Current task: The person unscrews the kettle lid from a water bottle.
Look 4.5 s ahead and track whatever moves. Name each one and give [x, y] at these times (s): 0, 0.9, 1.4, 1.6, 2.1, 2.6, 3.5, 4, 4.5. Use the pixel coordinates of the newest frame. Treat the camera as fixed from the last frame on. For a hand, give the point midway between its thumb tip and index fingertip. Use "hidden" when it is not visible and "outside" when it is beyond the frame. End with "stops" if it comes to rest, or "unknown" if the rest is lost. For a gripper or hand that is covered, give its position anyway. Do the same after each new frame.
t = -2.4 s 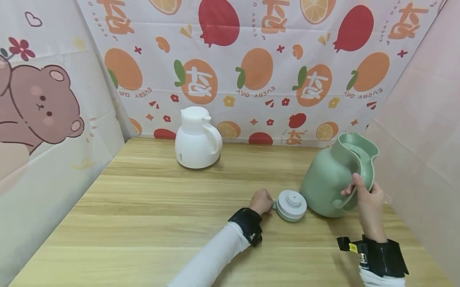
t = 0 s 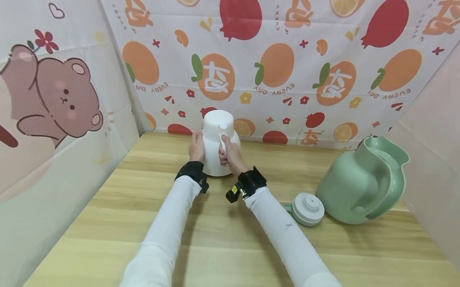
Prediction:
white kettle: [218, 148] [229, 159] [233, 164] [236, 167] [241, 171] [247, 179] [252, 192] [255, 198] [258, 203]
white kettle lid: [218, 119] [229, 127] [234, 132] [238, 134] [243, 139] [250, 146] [257, 158] [261, 164] [264, 169]
left hand: [188, 131] [197, 138] [202, 143] [204, 146] [209, 150] [216, 155] [221, 165] [224, 171] [226, 175]
right hand: [210, 144] [218, 155] [223, 162] [227, 165] [233, 172] [237, 180] [243, 197] [247, 206] [250, 213]

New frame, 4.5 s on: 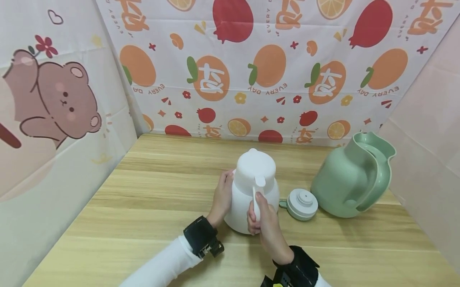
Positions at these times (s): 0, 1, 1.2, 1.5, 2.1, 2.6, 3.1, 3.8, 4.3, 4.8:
left hand: [221, 173] [258, 181] [256, 185] [257, 185] [261, 184] [267, 180] [272, 173] [263, 174] [263, 167] [263, 169]

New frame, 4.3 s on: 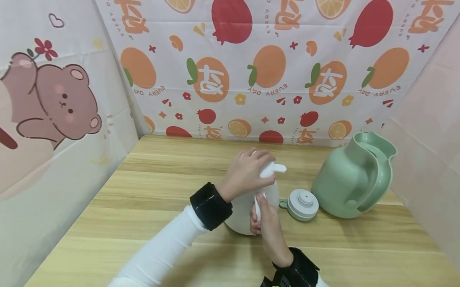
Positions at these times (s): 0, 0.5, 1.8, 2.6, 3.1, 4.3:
left hand: [263, 168] [262, 170] [259, 165] [256, 172] [258, 170] [253, 174]

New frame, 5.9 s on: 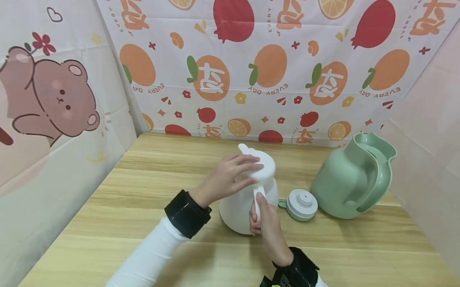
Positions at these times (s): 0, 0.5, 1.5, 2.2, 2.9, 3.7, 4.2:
left hand: [248, 175] [255, 174] [242, 173] [240, 168] [232, 172] [249, 178] [266, 172]

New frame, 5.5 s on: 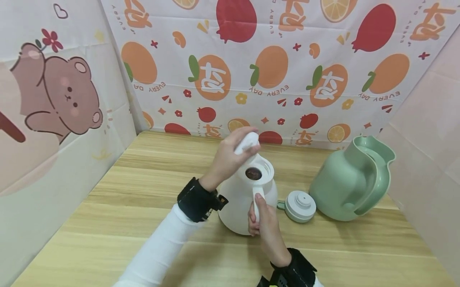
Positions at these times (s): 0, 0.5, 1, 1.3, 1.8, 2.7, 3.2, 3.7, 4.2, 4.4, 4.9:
white kettle lid: [246, 145] [215, 149] [200, 161] [194, 168] [188, 181] [192, 191] [194, 193] stops
left hand: [247, 139] [203, 130] [179, 142] [173, 152] [168, 167] [170, 178] [172, 180] [169, 183] [164, 187] stops

